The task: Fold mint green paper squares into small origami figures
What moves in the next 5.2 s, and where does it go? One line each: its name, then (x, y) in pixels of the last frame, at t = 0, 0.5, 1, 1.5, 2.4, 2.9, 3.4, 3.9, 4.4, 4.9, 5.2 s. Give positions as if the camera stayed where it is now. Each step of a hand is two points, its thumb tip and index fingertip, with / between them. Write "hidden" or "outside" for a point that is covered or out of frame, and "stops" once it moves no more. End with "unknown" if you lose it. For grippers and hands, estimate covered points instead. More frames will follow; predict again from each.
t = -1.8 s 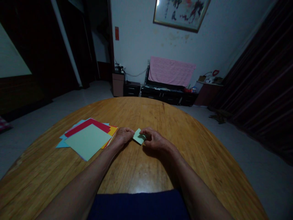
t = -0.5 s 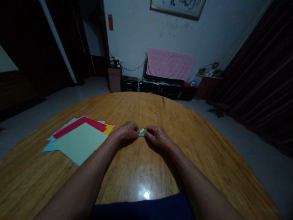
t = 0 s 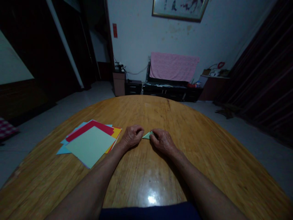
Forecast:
stack of colored paper squares: (90, 142) (86, 142) (86, 141) (92, 134) (98, 128) (103, 125) (105, 127) stops
left hand: (142, 131)/(144, 134) (126, 129)/(115, 125) (119, 131)/(111, 127) (120, 129)/(115, 124) (105, 125)/(95, 123) (107, 124)/(100, 121) unknown
right hand: (152, 135)/(152, 138) (152, 135)/(152, 138) (152, 136)/(153, 139) (152, 136)/(153, 139) (153, 135)/(153, 138) (153, 136)/(153, 139) (153, 136)/(151, 135) (154, 136)/(151, 129) stops

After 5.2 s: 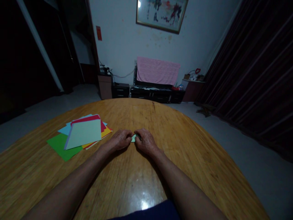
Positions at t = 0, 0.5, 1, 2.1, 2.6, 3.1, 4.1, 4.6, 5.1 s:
folded mint green paper: (134, 138) (134, 138) (134, 138) (133, 138) (132, 137) (134, 137) (136, 147) (138, 150) (137, 150)
left hand: (130, 138)/(133, 140) (131, 138)/(133, 140) (131, 138)/(133, 140) (130, 141)/(132, 140) (131, 140)/(131, 140) (131, 140)/(133, 139) (133, 150)/(135, 148) (134, 153)/(136, 150) (132, 153)/(134, 151)
right hand: (138, 138)/(135, 133) (138, 138)/(134, 133) (137, 137)/(134, 134) (138, 137)/(134, 135) (136, 136)/(132, 135) (140, 137)/(136, 134) (141, 149)/(140, 146) (144, 153)/(142, 149) (142, 153)/(140, 149)

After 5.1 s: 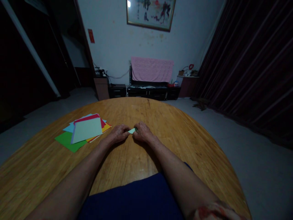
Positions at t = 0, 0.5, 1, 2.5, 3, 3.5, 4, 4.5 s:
folded mint green paper: (132, 131) (131, 132) (131, 132) (129, 131) (129, 129) (130, 126) (134, 123) (131, 125)
left hand: (129, 132)/(130, 132) (128, 134)/(128, 133) (128, 133)/(131, 132) (127, 133)/(128, 134) (126, 131)/(127, 132) (129, 127)/(128, 129) (132, 124)/(132, 124) (130, 126)/(132, 124)
right hand: (136, 132)/(135, 130) (136, 132)/(134, 130) (135, 131)/(132, 129) (132, 130)/(129, 129) (131, 129)/(130, 128) (131, 127)/(131, 129) (135, 126)/(136, 120) (134, 126)/(134, 121)

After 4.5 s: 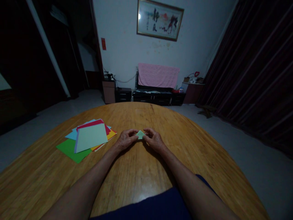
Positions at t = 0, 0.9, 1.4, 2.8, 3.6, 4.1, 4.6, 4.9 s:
folded mint green paper: (140, 134) (142, 136) (143, 134) (143, 133) (143, 133) (144, 132) (139, 128) (139, 129)
left hand: (140, 137)/(141, 134) (140, 137)/(141, 135) (142, 137)/(143, 135) (138, 135)/(138, 132) (140, 135)/(140, 131) (140, 136)/(141, 132) (136, 132)/(137, 131) (136, 132)/(137, 132)

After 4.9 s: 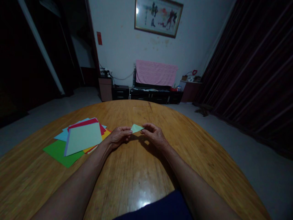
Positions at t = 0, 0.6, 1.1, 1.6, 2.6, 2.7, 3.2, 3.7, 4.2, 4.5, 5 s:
folded mint green paper: (136, 128) (138, 136) stops
left hand: (133, 132)/(134, 132) (135, 139)/(138, 134) (135, 140)/(138, 140) (133, 141)/(138, 137) (134, 140)/(139, 135) (134, 140)/(137, 138) stops
right hand: (142, 132)/(143, 127) (143, 139)/(144, 143) (143, 140)/(142, 142) (142, 139)/(140, 141) (142, 137)/(141, 140) (142, 137)/(141, 140) stops

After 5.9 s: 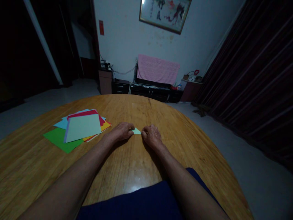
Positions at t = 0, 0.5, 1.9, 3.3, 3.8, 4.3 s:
left hand: (132, 132)/(134, 130) (132, 132)/(133, 130) (135, 128)/(129, 133) (134, 134)/(134, 133) (133, 135)/(133, 134) (135, 133)/(135, 132)
right hand: (144, 132)/(143, 133) (138, 132)/(140, 132) (136, 129)/(134, 130) (134, 133)/(135, 129) (138, 133)/(137, 131) (137, 131)/(139, 132)

